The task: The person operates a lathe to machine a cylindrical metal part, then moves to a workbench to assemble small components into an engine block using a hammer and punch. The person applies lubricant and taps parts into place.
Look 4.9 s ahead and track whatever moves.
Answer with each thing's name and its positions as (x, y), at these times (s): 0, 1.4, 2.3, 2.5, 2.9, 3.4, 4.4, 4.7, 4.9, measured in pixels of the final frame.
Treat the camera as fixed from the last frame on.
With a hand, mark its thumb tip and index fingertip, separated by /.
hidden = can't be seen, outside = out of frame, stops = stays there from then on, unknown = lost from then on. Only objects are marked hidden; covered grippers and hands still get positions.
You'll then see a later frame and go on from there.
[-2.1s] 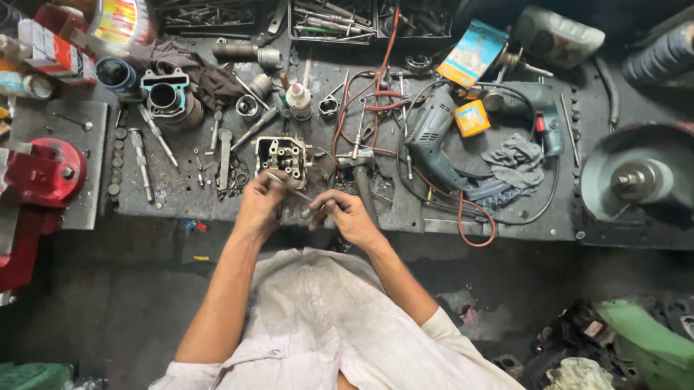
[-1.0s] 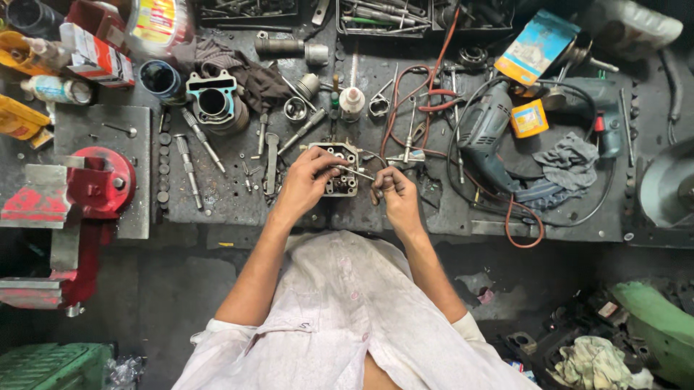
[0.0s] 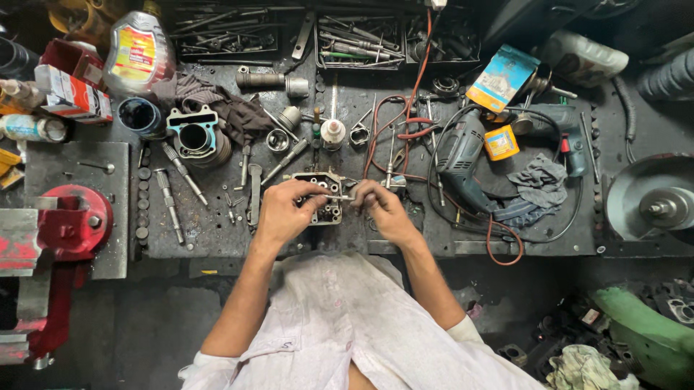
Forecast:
thin metal valve guide pin: (335, 197) (321, 166) hidden hidden hidden hidden hidden hidden hidden
left hand: (325, 201)/(325, 192) (319, 169)/(328, 161) (306, 196)/(305, 185) (239, 257)/(234, 240) (329, 205)/(334, 201) (325, 208)/(325, 189) (316, 208)/(291, 175) (325, 212)/(286, 171) (324, 219)/(289, 175)
right hand: (364, 199)/(357, 204) (333, 188)/(332, 190) (323, 182)/(331, 172) (348, 161)/(346, 148) (382, 137)/(384, 131) (387, 132)/(388, 125) (346, 196)/(351, 192) (345, 195)/(349, 193) (345, 201)/(347, 200)

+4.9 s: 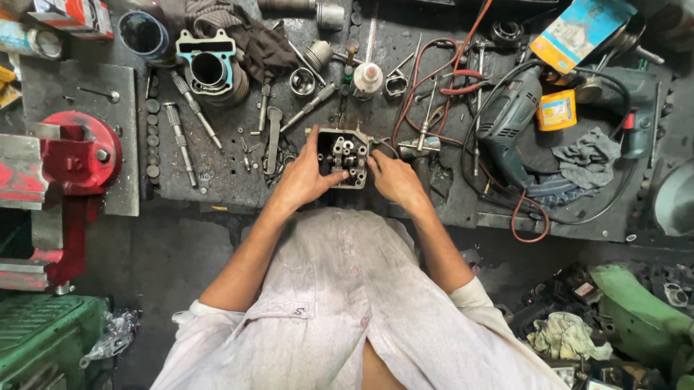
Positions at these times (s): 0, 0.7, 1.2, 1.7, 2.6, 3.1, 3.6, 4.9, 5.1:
small engine cylinder head: (342, 159) (344, 166) (340, 179) stops
thin metal valve guide pin: hidden hidden hidden (353, 155) (333, 125) (326, 121) (351, 124) (360, 125) (359, 124)
white squeeze bottle with nozzle: (368, 80) (368, 80) (368, 80) (368, 80) (368, 80) (396, 88) (417, 94) (422, 98) (421, 99)
left hand: (346, 177)/(312, 124) (347, 175)/(322, 137) (331, 164)/(309, 136) (347, 163)/(352, 147) (322, 128)/(321, 113) (315, 122)/(310, 113) (339, 132)/(338, 123) (349, 134)/(348, 121) (348, 133)/(347, 119)
right hand: (369, 159)/(372, 157) (374, 164)/(375, 163) (384, 172)/(392, 173) (359, 167)/(355, 137) (374, 118)/(397, 87) (376, 98)/(406, 64) (420, 90)/(416, 80) (424, 92)/(416, 89) (412, 101)/(417, 91)

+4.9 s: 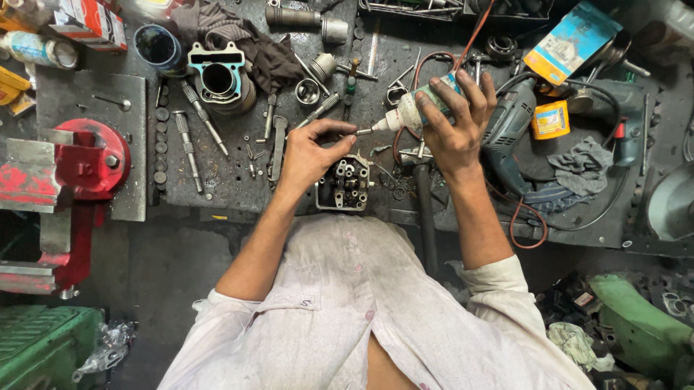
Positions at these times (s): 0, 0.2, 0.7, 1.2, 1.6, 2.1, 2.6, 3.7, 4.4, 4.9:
thin metal valve guide pin: (363, 132) (362, 131) (358, 122) (358, 119) (361, 123) (359, 123) (356, 120) hidden hidden hidden
white squeeze bottle with nozzle: (423, 106) (422, 108) (422, 106) (421, 104) (423, 104) (420, 104) (427, 103) (438, 124) (419, 62) (396, 59)
left hand: (353, 141)/(352, 128) (352, 140)/(350, 126) (348, 127)/(348, 118) (347, 122)/(348, 116) (350, 123)/(351, 120) (349, 122)/(350, 120) (346, 123)/(348, 118) (335, 161)/(351, 157) (324, 150)/(339, 141) (346, 186)/(348, 159)
right hand: (425, 101)/(417, 98) (413, 110)/(418, 99) (417, 112)/(416, 97) (416, 113)/(413, 98) (424, 106)/(414, 97) (427, 104)/(415, 97) (430, 103)/(429, 90) (409, 132)/(445, 107) (391, 68)/(420, 46) (404, 83)/(420, 63)

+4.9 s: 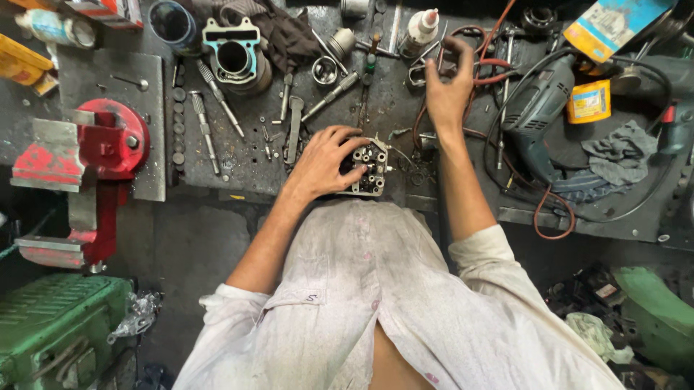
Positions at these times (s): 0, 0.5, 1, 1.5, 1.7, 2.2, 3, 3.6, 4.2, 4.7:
steel punch: (285, 96) (285, 96) (285, 96) (285, 96) (285, 96) (288, 81) (264, 130) (265, 125) (314, 114) (327, 107)
left hand: (363, 171)/(366, 143) (361, 170)/(364, 145) (362, 169)/(365, 148) (354, 145)/(355, 119) (301, 95)/(289, 81) (296, 85)/(280, 84) (259, 134)/(250, 143) (252, 112)/(279, 115) (291, 95)/(318, 96) (307, 84)/(331, 86)
right hand: (427, 61)/(447, 38) (439, 125)/(443, 118) (404, 125)/(405, 118) (420, 127)/(420, 120) (429, 125)/(430, 117) (415, 126)/(416, 121) (417, 129)/(417, 123) (372, 144)/(382, 116) (355, 173)/(358, 136) (354, 179)/(357, 142)

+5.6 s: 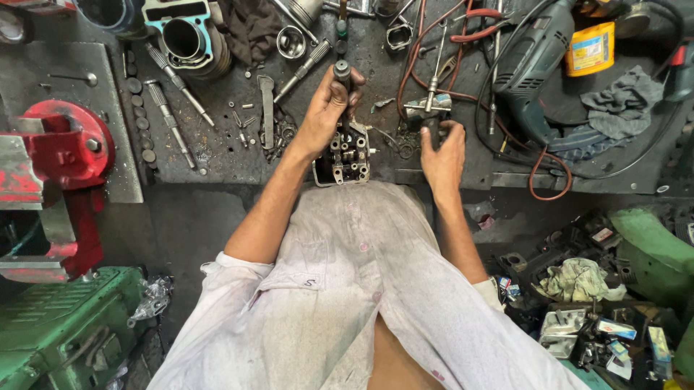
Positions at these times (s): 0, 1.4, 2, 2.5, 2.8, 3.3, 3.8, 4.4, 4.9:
hammer with dark handle: (432, 134) (482, 170) (458, 167) (448, 166) (449, 166) (445, 166) (443, 164) stops
right hand: (425, 130)/(445, 123) (484, 155)/(479, 149) (447, 163)/(450, 148) (436, 160)/(438, 145) (436, 160)/(438, 143) (434, 161)/(436, 144) (431, 160)/(433, 143) (429, 162)/(430, 150) (428, 163)/(428, 149)

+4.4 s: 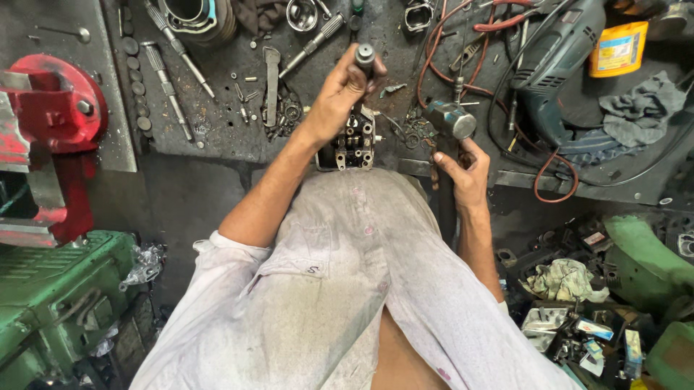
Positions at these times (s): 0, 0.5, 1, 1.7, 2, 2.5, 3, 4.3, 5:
steel punch: (361, 75) (355, 71) (353, 71) (335, 57) (350, 78) (357, 74) (358, 72) (361, 69) (362, 68)
hammer with dark handle: (448, 160) (446, 160) (445, 162) (449, 156) (446, 145) (450, 132) (440, 119) (445, 103) (439, 103)
left hand: (354, 72)/(380, 77) (344, 66)/(370, 72) (342, 69)/(369, 73) (336, 66)/(348, 67) (374, 74)/(353, 95) (381, 73)/(362, 93) (381, 69)/(361, 89) (382, 75)/(368, 92) (380, 79)/(368, 93)
right hand: (436, 155)/(438, 142) (434, 156)/(436, 141) (433, 154)/(435, 142) (447, 149)/(445, 133) (454, 134)/(443, 120) (456, 122)/(442, 105) (452, 108)/(430, 94) (404, 76)/(388, 52) (405, 79)/(392, 63)

